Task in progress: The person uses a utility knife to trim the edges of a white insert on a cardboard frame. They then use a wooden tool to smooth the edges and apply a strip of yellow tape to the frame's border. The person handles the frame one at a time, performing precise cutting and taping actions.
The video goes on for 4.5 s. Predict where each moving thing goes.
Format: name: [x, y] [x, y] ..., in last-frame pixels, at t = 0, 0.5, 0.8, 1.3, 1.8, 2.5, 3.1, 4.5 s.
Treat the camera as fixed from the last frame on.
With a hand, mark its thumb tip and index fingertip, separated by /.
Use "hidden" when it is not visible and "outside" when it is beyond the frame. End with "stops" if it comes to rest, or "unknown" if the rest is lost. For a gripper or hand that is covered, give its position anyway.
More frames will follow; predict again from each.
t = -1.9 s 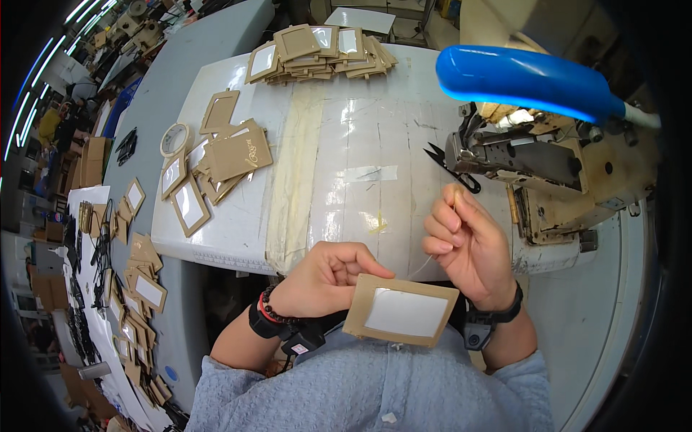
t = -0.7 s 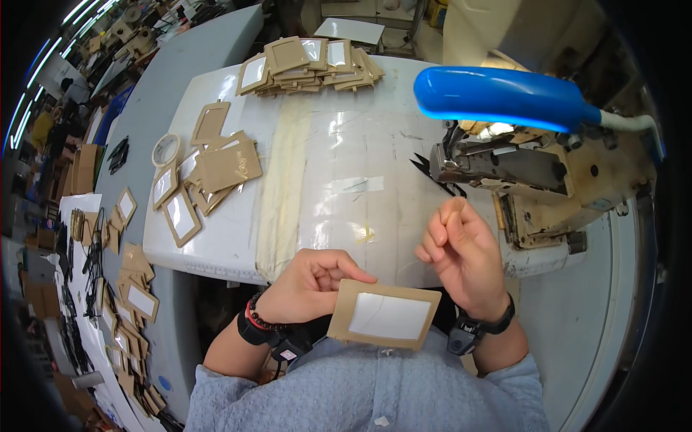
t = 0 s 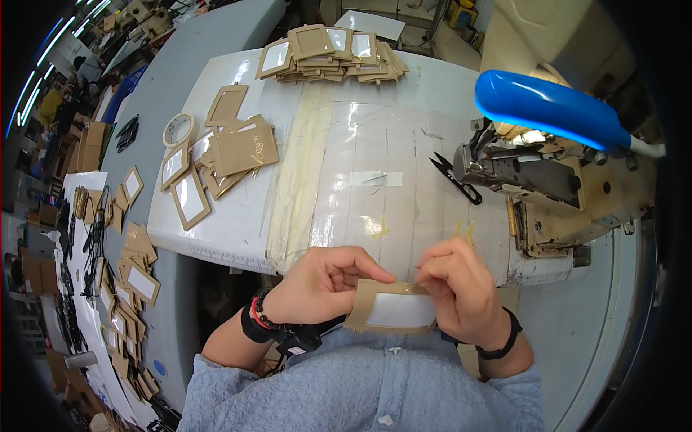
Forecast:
tan card holder with white window: [396, 308] [387, 303] [379, 305] [377, 310] [378, 308] [380, 308] [382, 313] [377, 312]
left hand: [376, 297]/[388, 279] [363, 313]/[387, 266] [371, 295]/[377, 268] [377, 300]/[369, 276] [375, 302]/[368, 278] [375, 297]/[371, 278] [369, 296]/[379, 281] [366, 295]/[374, 279]
right hand: [424, 280]/[422, 275] [416, 282]/[417, 280] [409, 283]/[413, 282] [415, 300]/[404, 287] [412, 304]/[404, 285] [405, 299]/[401, 292] [404, 280]/[399, 282] [403, 280]/[394, 282]

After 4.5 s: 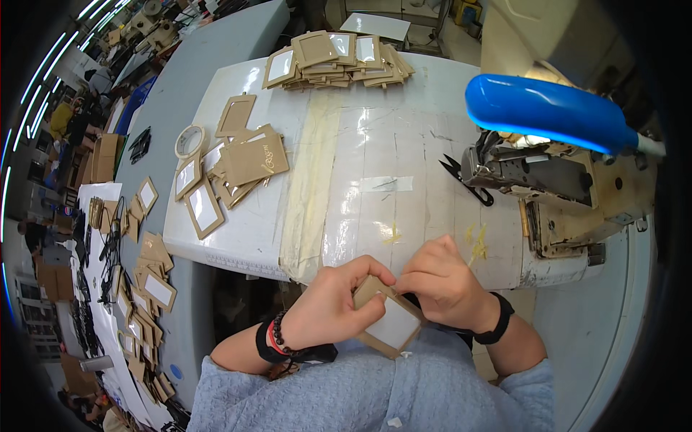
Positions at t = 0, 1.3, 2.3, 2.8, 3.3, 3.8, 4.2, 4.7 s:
tan card holder with white window: [387, 318] [385, 301] [396, 290] [395, 283] [397, 277] [414, 257] [423, 252] [421, 248]
left hand: [376, 301]/[384, 284] [370, 280]/[384, 266] [372, 275]/[374, 232] [362, 271]/[355, 226] [361, 268]/[353, 225] [385, 260]/[380, 220] [391, 263]/[390, 225] [386, 256]/[396, 228]
right hand: [413, 285]/[404, 288] [400, 292]/[397, 287] [384, 350]/[384, 354] [394, 349]/[387, 356] [389, 357]/[379, 362] [441, 267]/[436, 266] [425, 269]/[429, 262] [417, 266]/[425, 260]

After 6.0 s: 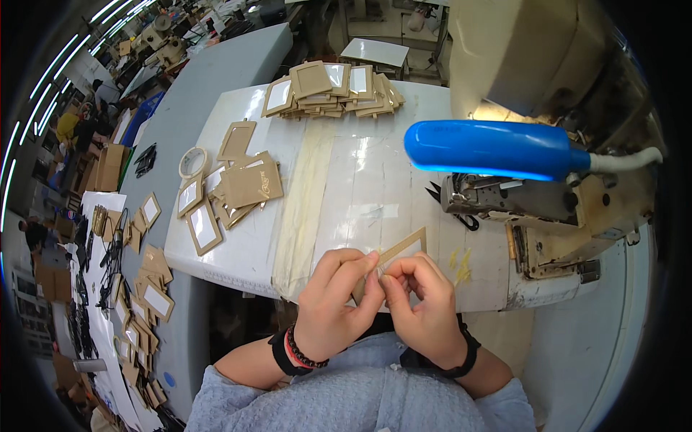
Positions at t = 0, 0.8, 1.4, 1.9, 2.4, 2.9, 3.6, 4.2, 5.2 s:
tan card holder with white window: [393, 268] [352, 258] [346, 252] stops
left hand: [372, 275]/[372, 257] [332, 270]/[328, 256] [329, 269]/[322, 263] [329, 269]/[323, 263] [330, 271]/[324, 263] [327, 267]/[324, 262] [330, 271]/[333, 270] stops
right hand: [384, 280]/[390, 278] [342, 268]/[346, 265] [343, 270]/[341, 268] [343, 272]/[341, 267] [343, 271]/[341, 268] [343, 269]/[343, 266] [353, 268]/[346, 267] stops

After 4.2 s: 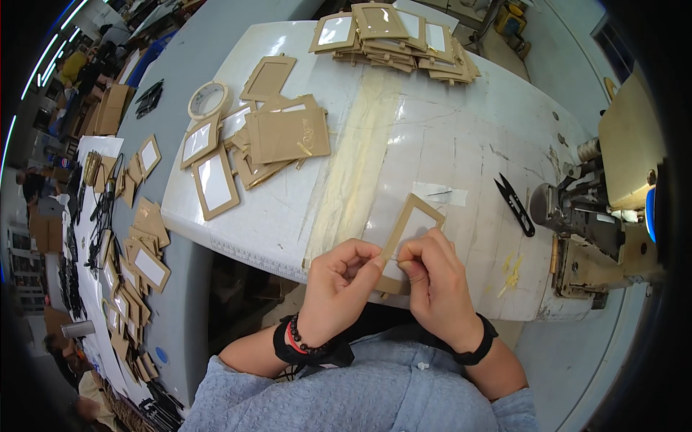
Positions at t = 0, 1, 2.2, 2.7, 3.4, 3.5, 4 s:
tan card holder with white window: [409, 243] [416, 244] [426, 259] [431, 265] [433, 269] stops
left hand: [379, 261]/[384, 259] [387, 269]/[389, 264] [392, 273]/[400, 269] [385, 267]/[394, 267] [387, 276]/[395, 274] [386, 277]/[394, 275] [392, 277]/[400, 276]
right hand: [408, 263]/[408, 261] [413, 266]/[414, 265] [421, 262]/[422, 261] [455, 269]/[460, 267] [432, 297]/[431, 283] stops

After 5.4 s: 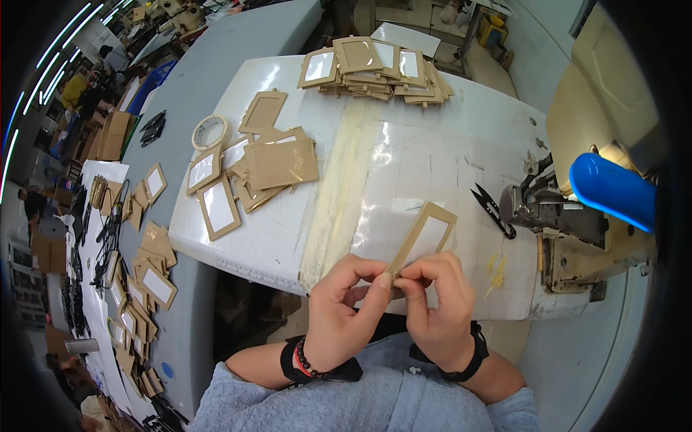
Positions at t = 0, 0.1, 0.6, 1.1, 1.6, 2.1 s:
tan card holder with white window: [419, 246] [417, 246] [427, 250] [425, 279] [411, 320] [412, 298]
left hand: [385, 280]/[389, 269] [382, 280]/[387, 268] [395, 291]/[400, 269] [392, 293]/[397, 262] [395, 288]/[397, 268] [407, 296]/[411, 268]
right hand: [402, 277]/[411, 276] [409, 279]/[417, 279] [413, 277]/[420, 278] [455, 273]/[466, 265] [432, 286]/[421, 281] [454, 265]/[450, 263]

